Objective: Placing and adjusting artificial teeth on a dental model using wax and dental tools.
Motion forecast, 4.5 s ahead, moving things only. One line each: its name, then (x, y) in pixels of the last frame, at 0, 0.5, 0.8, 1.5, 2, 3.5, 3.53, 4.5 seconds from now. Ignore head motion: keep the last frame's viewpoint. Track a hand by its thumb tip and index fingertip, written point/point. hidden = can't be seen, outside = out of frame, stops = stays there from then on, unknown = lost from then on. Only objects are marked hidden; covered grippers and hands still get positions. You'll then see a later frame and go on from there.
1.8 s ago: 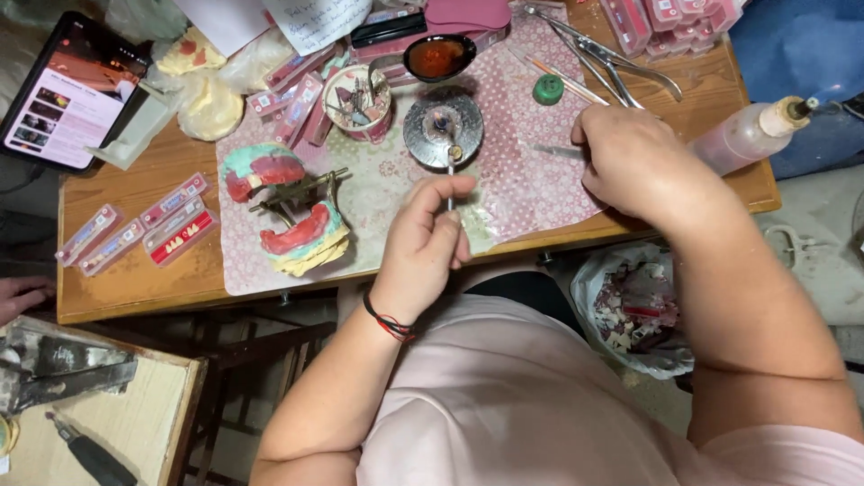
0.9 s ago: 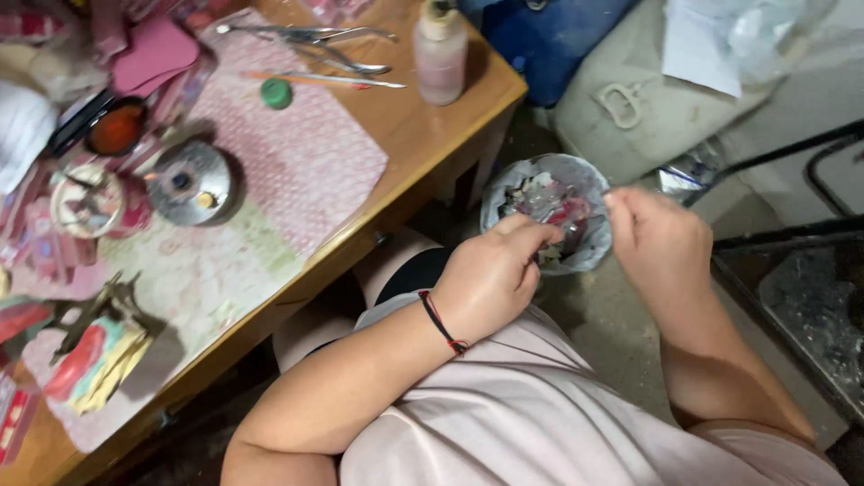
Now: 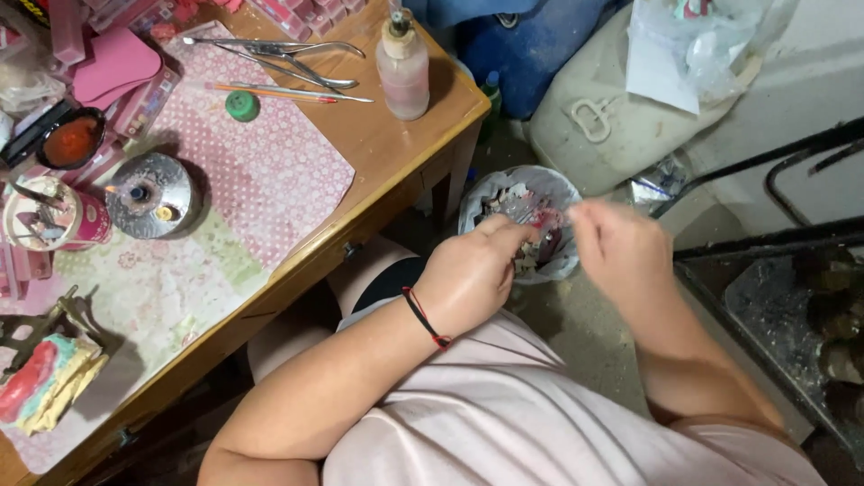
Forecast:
dental model on hinged articulator: (41, 358) (41, 358) (41, 358) (41, 358) (41, 358) (41, 358) (41, 358) (76, 352)
metal wax spatula: (527, 221) (518, 214) (513, 209) (500, 217) (502, 214) (167, 330) (157, 313) (188, 175)
flat metal scalpel: (568, 195) (571, 189) (569, 183) (547, 212) (539, 198) (211, 205) stops
left hand: (506, 260)/(532, 237) (501, 258)/(530, 235) (483, 264)/(513, 235) (487, 239)/(491, 224) (482, 240)/(484, 230) (109, 474)/(72, 413) (79, 480)/(46, 434) (18, 346)/outside
right hand: (576, 212)/(577, 212) (580, 195)/(585, 196) (585, 196)/(587, 206) (562, 212)/(559, 213) (555, 200)/(554, 202) (168, 349)/(161, 321) (152, 333)/(152, 306) (185, 161)/(185, 170)

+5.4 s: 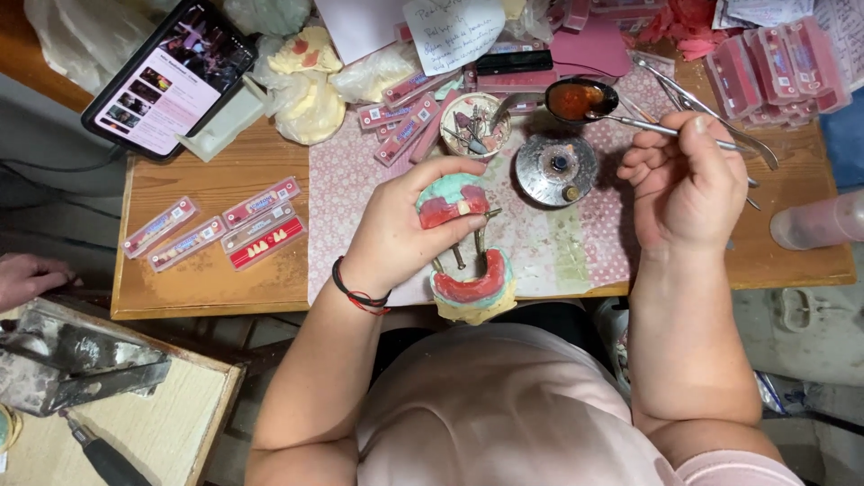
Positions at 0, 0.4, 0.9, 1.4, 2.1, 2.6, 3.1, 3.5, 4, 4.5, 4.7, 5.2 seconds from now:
metal wax spatula: (675, 134) (646, 159) (642, 159) (553, 195) (559, 207) (556, 237) (561, 239) (568, 232) (565, 234) (566, 237) (563, 236) (628, 206)
right hand: (690, 119)/(666, 123) (666, 149)/(644, 151) (666, 150)/(645, 152) (559, 184)/(539, 184) (562, 206)/(552, 196) (544, 239)/(534, 229) (550, 239)/(539, 231) (561, 235)/(549, 218) (569, 233)/(547, 217) (568, 237)/(545, 223) (565, 235)/(543, 222) (629, 199)/(599, 184)

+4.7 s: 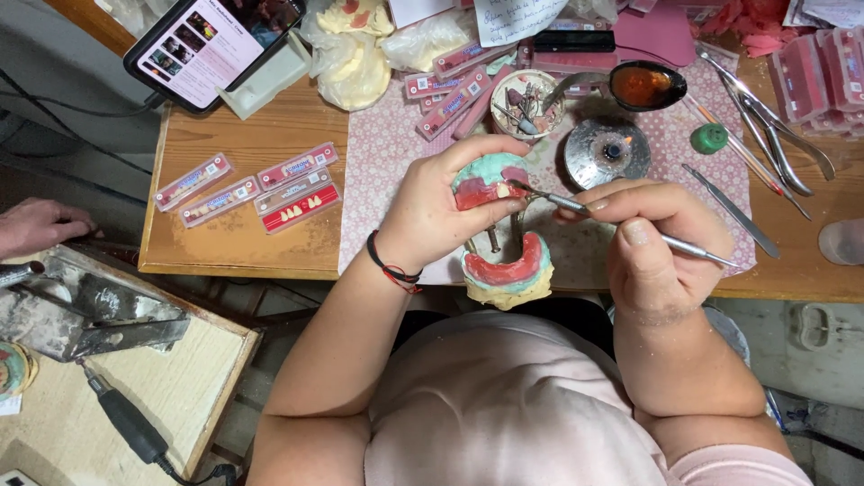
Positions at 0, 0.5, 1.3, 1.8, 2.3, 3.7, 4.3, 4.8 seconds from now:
metal wax spatula: (624, 224) (700, 199) (762, 163) (692, 195) (608, 263) (587, 271) (578, 271) (589, 262)
right hand: (628, 223)/(601, 208) (703, 191)/(668, 173) (762, 152)/(737, 144) (661, 178)/(671, 174) (559, 234)/(593, 246) (540, 234)/(575, 257) (532, 229)/(561, 250) (539, 220)/(568, 243)

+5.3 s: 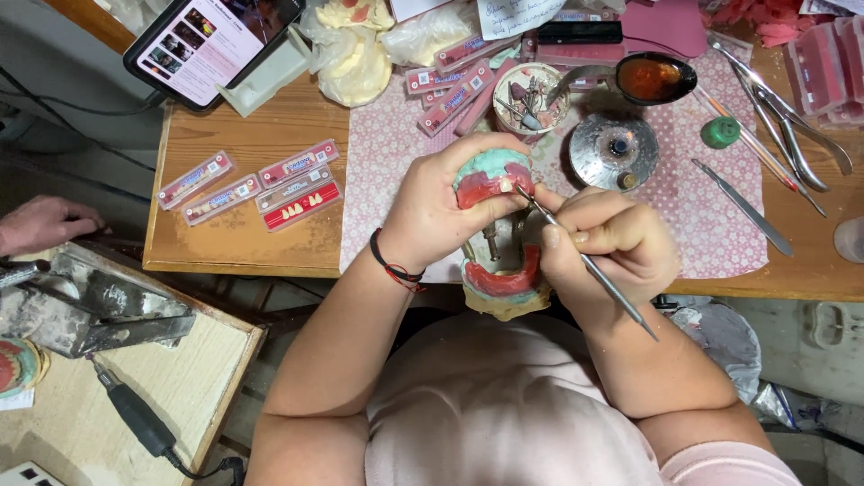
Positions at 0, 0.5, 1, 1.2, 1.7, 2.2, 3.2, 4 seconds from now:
metal wax spatula: (586, 261) (574, 264) (573, 266) (572, 262) (565, 260) (568, 254) (599, 241) (813, 80)
right hand: (538, 224)/(573, 243) (529, 217)/(558, 244) (530, 216)/(555, 243) (528, 216)/(556, 243) (527, 217)/(548, 248) (528, 215)/(554, 242) (557, 201)/(586, 231) (739, 70)/(793, 83)

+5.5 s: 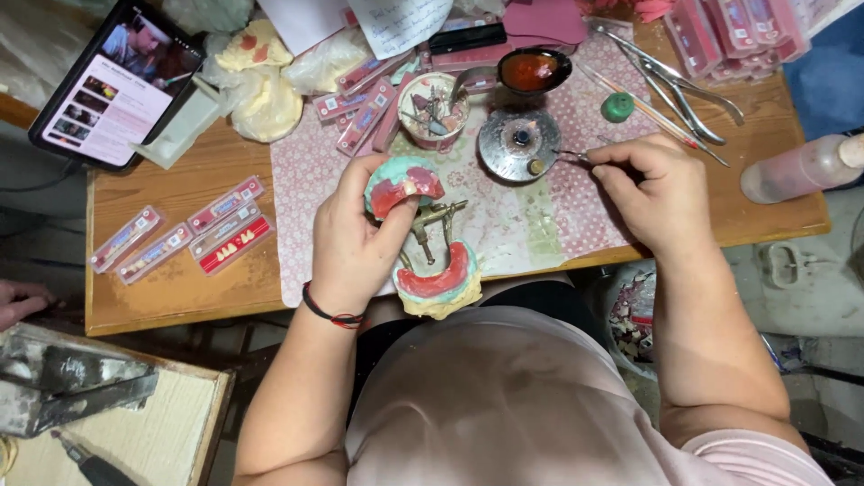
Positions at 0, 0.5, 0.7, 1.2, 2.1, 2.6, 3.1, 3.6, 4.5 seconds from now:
dental model on hinged articulator: (424, 235) (347, 220) (317, 209) (324, 213) (342, 210) (391, 234) (407, 243) stops
plastic torch bottle with pink liquid: (802, 170) (802, 170) (802, 170) (802, 170) (802, 170) (816, 165) (621, 207) (527, 222) (529, 225)
left hand: (408, 203)/(392, 167) (313, 174)/(298, 146) (282, 160)/(263, 130) (307, 173)/(285, 138) (325, 167)/(306, 140) (402, 192)/(409, 152) (446, 194)/(460, 181) (453, 199)/(469, 171) (451, 201)/(467, 167)
right hand: (597, 167)/(593, 156) (539, 221)/(568, 228) (396, 310)/(385, 262) (398, 303)/(420, 200) (768, 299)/(773, 321) (807, 177)/(863, 165) (590, 239)/(630, 196) (493, 251)/(522, 196) (491, 256)/(515, 205)

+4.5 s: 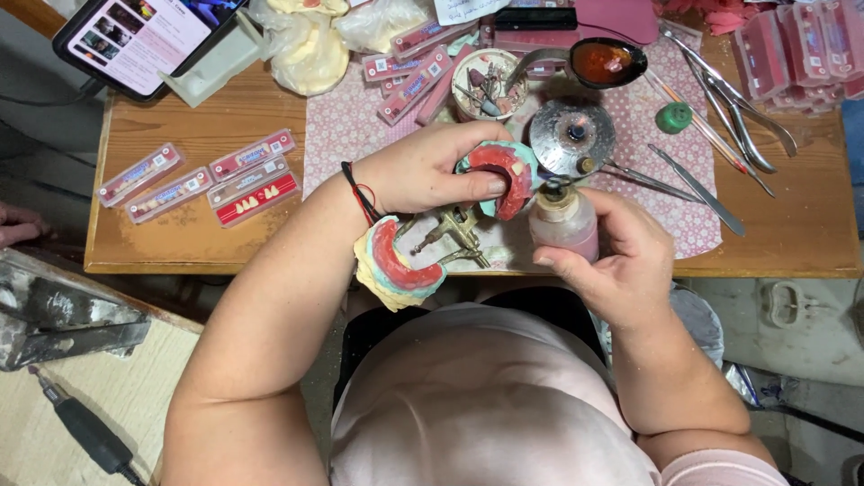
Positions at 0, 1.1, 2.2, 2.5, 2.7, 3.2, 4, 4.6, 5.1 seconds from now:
flat metal scalpel: (698, 189) (698, 189) (644, 197) (560, 183) stops
plastic torch bottle with pink liquid: (563, 225) (818, 197) stops
left hand: (503, 187)/(523, 154) (506, 191)/(516, 174) (512, 193)/(528, 174) (513, 189)/(525, 180) stops
right hand: (533, 250)/(566, 201) (812, 207)/(824, 223) (650, 206)/(638, 183) (578, 196)/(558, 192) (550, 210)/(599, 210) (541, 210)/(599, 206) (540, 208)/(586, 209) (538, 207)/(592, 209) (536, 207)/(598, 207)

